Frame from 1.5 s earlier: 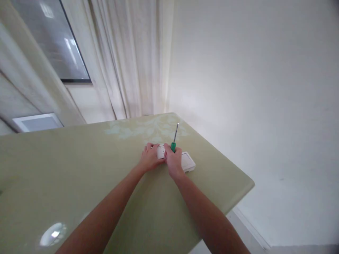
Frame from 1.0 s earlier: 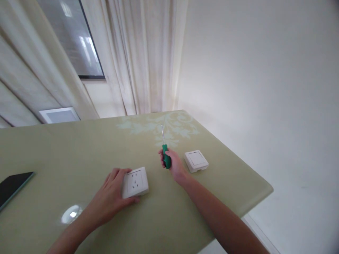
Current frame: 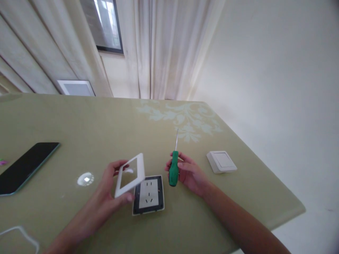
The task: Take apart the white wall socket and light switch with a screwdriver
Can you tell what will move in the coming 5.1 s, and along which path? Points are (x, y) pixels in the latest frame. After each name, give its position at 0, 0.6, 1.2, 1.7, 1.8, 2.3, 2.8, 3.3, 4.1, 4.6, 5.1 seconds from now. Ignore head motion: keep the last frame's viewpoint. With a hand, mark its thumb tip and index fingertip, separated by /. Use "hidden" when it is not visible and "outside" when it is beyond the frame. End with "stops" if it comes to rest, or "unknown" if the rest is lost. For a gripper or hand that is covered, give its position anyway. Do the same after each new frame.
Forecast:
green-handled screwdriver: (175, 159) (175, 157) (166, 153) (158, 158) (159, 155) (158, 169) (159, 175) (167, 169) (161, 176) (160, 175) (168, 170)
white socket cover frame: (130, 174) (117, 166) stops
gray and white socket module: (149, 194) (149, 194) (142, 187) (140, 186) (140, 186) (141, 187) (144, 191) (143, 192) (144, 192) (144, 192) (148, 200)
white socket back box: (150, 201) (150, 201) (143, 193) (141, 191) (141, 191) (142, 192) (145, 196) (145, 197) (145, 197) (146, 198) (151, 207)
left hand: (132, 188)/(125, 163) (118, 171)/(114, 154) (141, 198)/(143, 172) (141, 197)/(142, 170) (141, 198)/(142, 170) (141, 200)/(142, 172) (144, 206)/(147, 176) (143, 205)/(147, 175) (143, 206)/(146, 175) (143, 192)/(146, 171) (159, 179)/(155, 179)
right hand: (177, 164)/(172, 156) (178, 162)/(173, 155) (163, 146)/(169, 121) (154, 153)/(152, 136) (154, 158)/(150, 143) (156, 163)/(158, 161) (161, 178)/(150, 166) (162, 170)/(167, 168) (163, 177)/(152, 165) (165, 179)/(142, 166) (157, 173)/(143, 154)

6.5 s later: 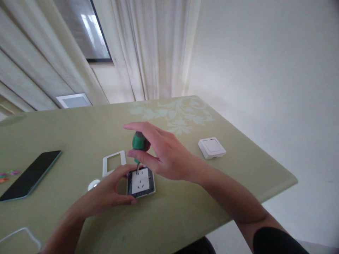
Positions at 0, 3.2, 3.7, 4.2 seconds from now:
green-handled screwdriver: (139, 145) (131, 175) (136, 169) (139, 166)
gray and white socket module: (141, 181) hidden hidden (150, 177)
right hand: (129, 152)/(123, 130) (128, 173)/(120, 166) (126, 177)/(115, 164) (126, 168)/(107, 152)

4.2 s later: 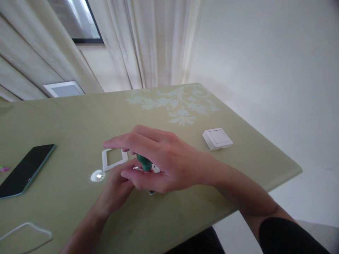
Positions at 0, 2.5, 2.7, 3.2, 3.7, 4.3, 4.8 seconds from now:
green-handled screwdriver: (145, 163) (142, 171) (140, 163) (149, 154) (149, 153) (141, 156) (134, 149)
right hand: (130, 166)/(105, 149) (128, 179)/(117, 167) (125, 182)/(114, 157) (129, 167)/(113, 139) (129, 165)/(114, 131) (127, 174)/(112, 135) (124, 168)/(118, 137)

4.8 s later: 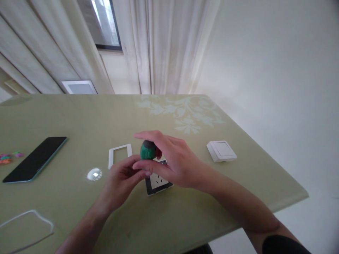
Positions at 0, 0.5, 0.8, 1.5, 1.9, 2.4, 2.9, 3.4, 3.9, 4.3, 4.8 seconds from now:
green-handled screwdriver: (148, 152) (150, 150) (151, 150) (147, 160) (151, 154) (152, 151) (178, 143) (176, 144) (176, 141) (171, 145) (167, 151)
gray and white socket module: (158, 179) (158, 179) (158, 179) (158, 179) (158, 179) (158, 179) (159, 182) (156, 177) (127, 157) (127, 159) (132, 161)
left hand: (152, 170)/(149, 172) (153, 172)/(157, 171) (152, 173)/(155, 175) (153, 172)/(148, 178) (152, 171)/(145, 180) (158, 176)/(155, 162) (158, 194)/(162, 168) (157, 190)/(154, 164) (116, 150)/(133, 143) (119, 154)/(131, 144) (125, 154)/(137, 146)
right hand: (137, 168)/(135, 139) (140, 164)/(136, 137) (141, 161)/(135, 137) (137, 171)/(125, 148) (139, 166)/(129, 138) (141, 163)/(139, 132) (186, 135)/(191, 133) (187, 138)/(189, 139) (183, 141)/(185, 142) (180, 144)/(179, 144) (176, 150)/(175, 149)

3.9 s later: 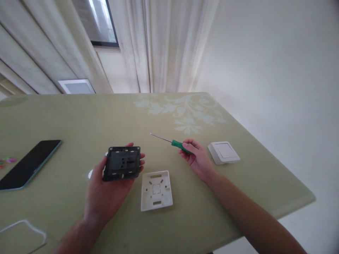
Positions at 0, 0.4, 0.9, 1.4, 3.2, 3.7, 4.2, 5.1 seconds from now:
green-handled screwdriver: (175, 143) (170, 147) (166, 155) (160, 169) (158, 156) (124, 138) (131, 137) (138, 145)
gray and white socket module: (122, 163) (123, 163) (128, 166) (129, 165) (116, 164) (105, 163) (108, 159) (135, 145)
left hand: (111, 154)/(130, 146) (115, 158)/(128, 147) (121, 157)/(134, 148) (121, 157)/(134, 150) (109, 156)/(112, 149) (97, 156)/(107, 143) (111, 151)/(113, 143) (125, 158)/(119, 169)
right hand: (183, 143)/(185, 143) (180, 147)/(179, 146) (175, 153)/(174, 151) (171, 164)/(169, 162) (165, 162)/(160, 152) (105, 153)/(123, 147) (110, 146)/(129, 144) (144, 144)/(141, 145)

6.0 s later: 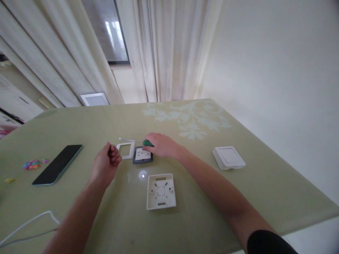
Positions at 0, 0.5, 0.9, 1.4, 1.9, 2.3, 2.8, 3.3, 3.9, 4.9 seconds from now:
green-handled screwdriver: (144, 143) (143, 135) (157, 120) (232, 150) (224, 153) (179, 168) (185, 154) (184, 156) (192, 146) (183, 145)
gray and white socket module: (143, 155) (144, 154) (144, 154) (144, 154) (147, 153) (135, 143) stops
white socket back box: (161, 191) (161, 191) (161, 191) (117, 180) (106, 171) stops
white light switch body: (229, 157) (229, 157) (229, 157) (229, 157) (219, 160) (176, 176) (176, 175) (172, 175) (172, 176) hidden
white switch cover frame: (230, 157) (230, 157) (230, 157) (230, 157) (221, 158) (177, 174) (176, 174) (171, 171) (178, 156) (173, 143)
left hand: (114, 140)/(113, 150) (120, 131)/(124, 138) (147, 174)/(147, 163) (115, 189)/(118, 166) (145, 163)/(150, 149) (142, 149)/(145, 140) (175, 188)/(173, 162) (169, 183)/(165, 158) (171, 190)/(165, 156) unknown
right hand: (141, 149)/(147, 146) (141, 142)/(148, 141) (149, 128)/(161, 130) (223, 161)/(222, 141) (220, 170)/(215, 149) (180, 191)/(174, 161) (180, 166)/(178, 157) (177, 168)/(175, 155) (183, 148)/(184, 148) (180, 149)/(178, 143)

